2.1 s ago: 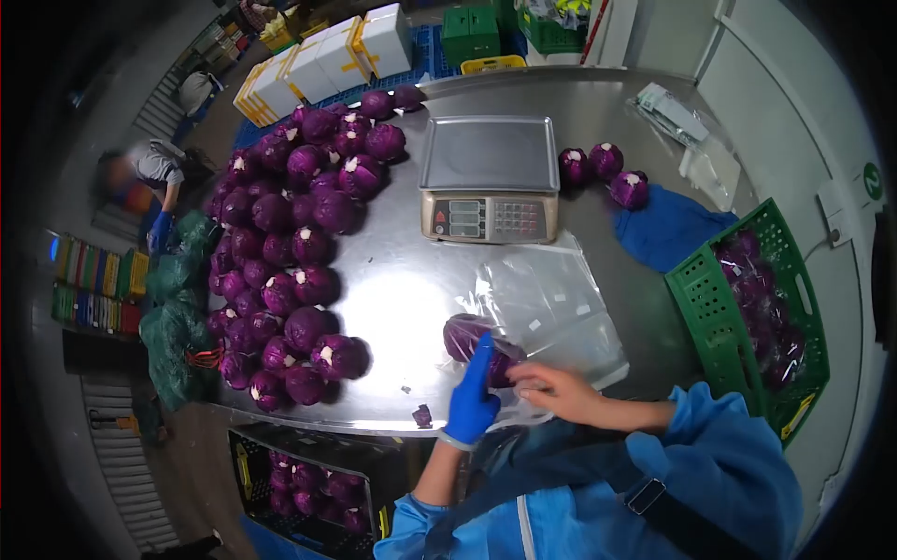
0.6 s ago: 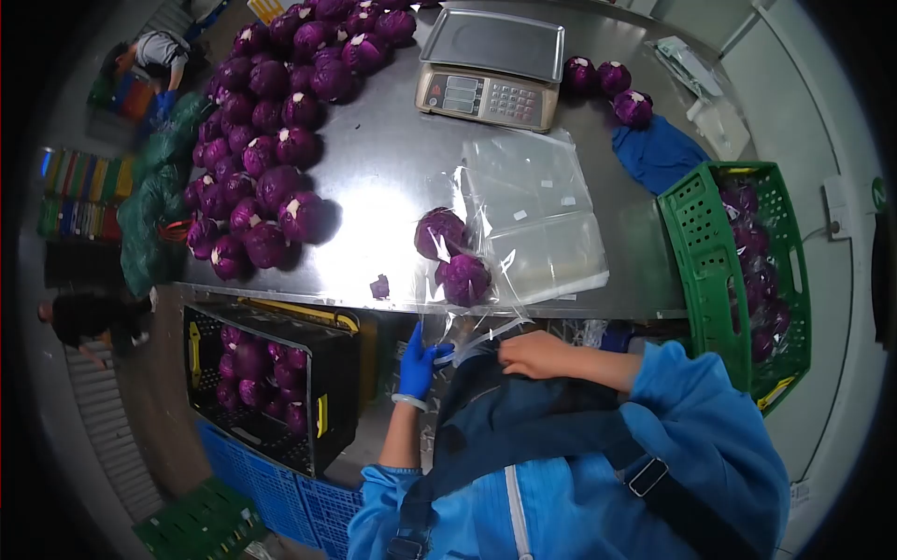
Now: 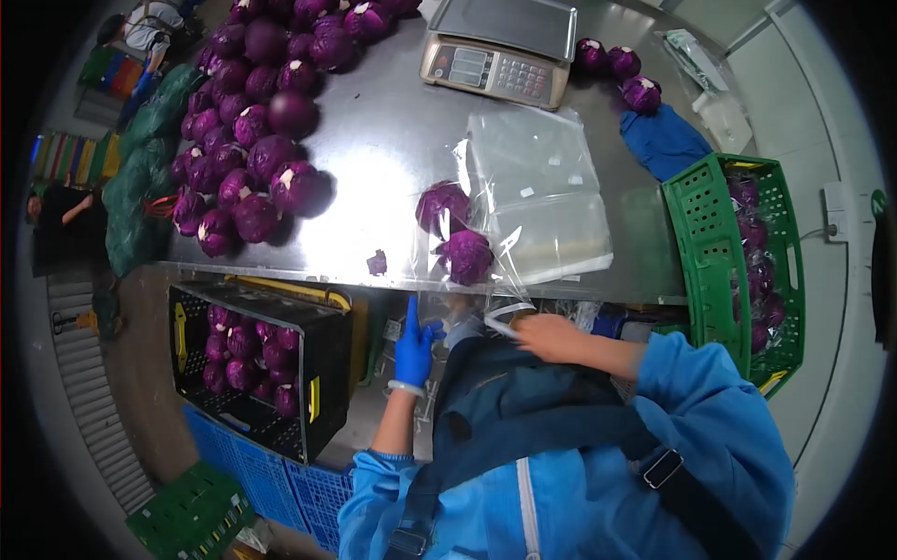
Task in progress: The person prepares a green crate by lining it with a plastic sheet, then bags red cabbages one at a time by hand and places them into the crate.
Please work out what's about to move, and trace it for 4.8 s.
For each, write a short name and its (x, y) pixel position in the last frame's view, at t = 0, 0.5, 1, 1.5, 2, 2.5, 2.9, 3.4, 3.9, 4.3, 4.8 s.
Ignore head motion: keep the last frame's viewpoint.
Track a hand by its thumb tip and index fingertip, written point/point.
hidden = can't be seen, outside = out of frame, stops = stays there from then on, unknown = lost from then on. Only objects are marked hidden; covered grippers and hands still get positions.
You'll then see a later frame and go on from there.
clear bag of two red cabbages: (454, 235) (456, 235) (471, 252) (455, 264) (458, 261) (475, 211) (779, 223) (750, 332) hidden hidden hidden
clear plastic bag: (535, 196) (535, 196) (535, 196) (535, 196) (535, 196) (535, 196) (535, 196) (535, 196) (545, 186) (531, 181) (434, 130)
left hand: (429, 330)/(413, 301) (440, 326)/(449, 304) (393, 250)/(413, 260) (432, 278)/(442, 277) (447, 276)/(442, 251) (463, 235)/(446, 210) (720, 261)/(712, 181) (527, 255)/(523, 244) (542, 217)/(541, 211) (462, 214)/(448, 184) (377, 126)/(378, 122)
right hand: (532, 352)/(532, 346) (525, 291)/(502, 283) (517, 215)/(506, 232) (473, 283)/(459, 250) (458, 288)/(442, 240) (486, 206)/(487, 135) (787, 234)/(783, 191) (761, 331)/(763, 319) (655, 253)/(648, 241) (488, 192)/(478, 202) (588, 67)/(595, 45)

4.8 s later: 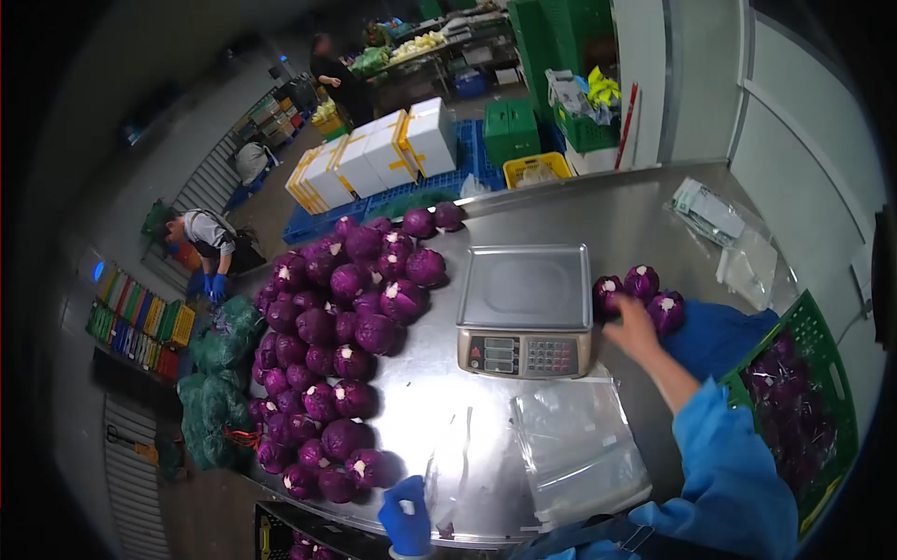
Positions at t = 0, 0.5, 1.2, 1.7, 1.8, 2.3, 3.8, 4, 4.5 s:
clear plastic bag: (469, 469) (509, 452) (527, 481) (501, 468) (505, 468) (501, 477) (481, 504) (473, 527) (471, 522)
small red cabbage: (607, 295) (613, 310) (507, 492) (480, 471) stops
red cabbage: (641, 283) (641, 283) (641, 283) (637, 284) (640, 278) (530, 492) (454, 530) stops
left hand: (422, 490)/(422, 485) (496, 488)/(503, 474) (504, 523)/(511, 484) (493, 514)/(485, 467) (496, 512)/(489, 465) (507, 507)/(493, 464) (459, 559)/(451, 548) outside/(468, 556) outside/(466, 557)
right hand: (603, 338)/(606, 309) (617, 329)/(616, 291) (514, 499)/(521, 477) (637, 300)/(642, 261) (636, 297)/(645, 258) (552, 511)/(524, 459) (539, 526)/(549, 521) outside outside

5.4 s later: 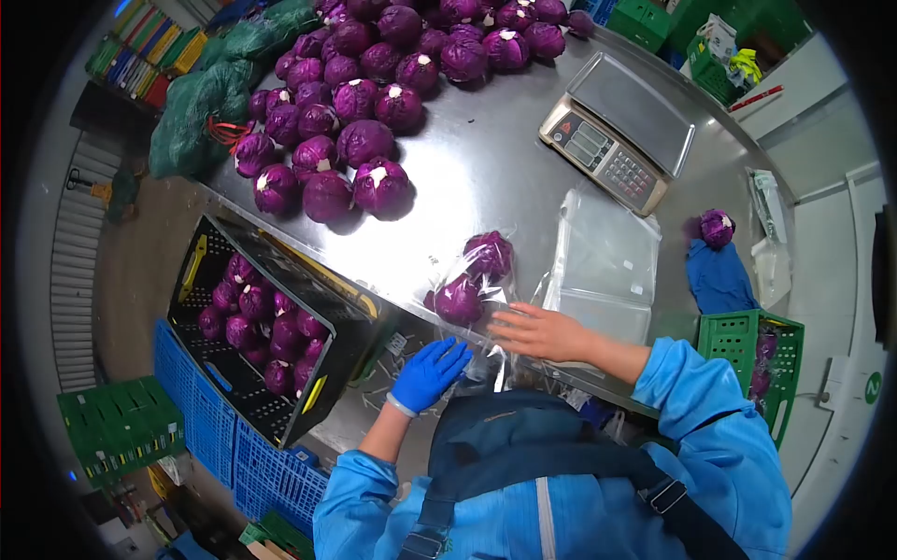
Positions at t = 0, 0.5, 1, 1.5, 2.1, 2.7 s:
clear plastic bag: (476, 290) (488, 300) (494, 288) (530, 266) (784, 464) (727, 476)
small red cabbage: (488, 256) (510, 287) (510, 286) (517, 269) (714, 458) hidden
red cabbage: (458, 300) (476, 315) (474, 308) (504, 260) (786, 460) hidden
left hand: (453, 370)/(464, 349) (437, 306)/(447, 321) (447, 312)/(442, 311) (494, 261)/(486, 228) (758, 476)/(796, 434) (734, 478)/(744, 463)
right hand: (528, 344)/(503, 337) (540, 283)/(532, 304) (482, 324)/(462, 304) (518, 299)/(530, 241) (789, 478)/(803, 448) (725, 479)/(726, 459)

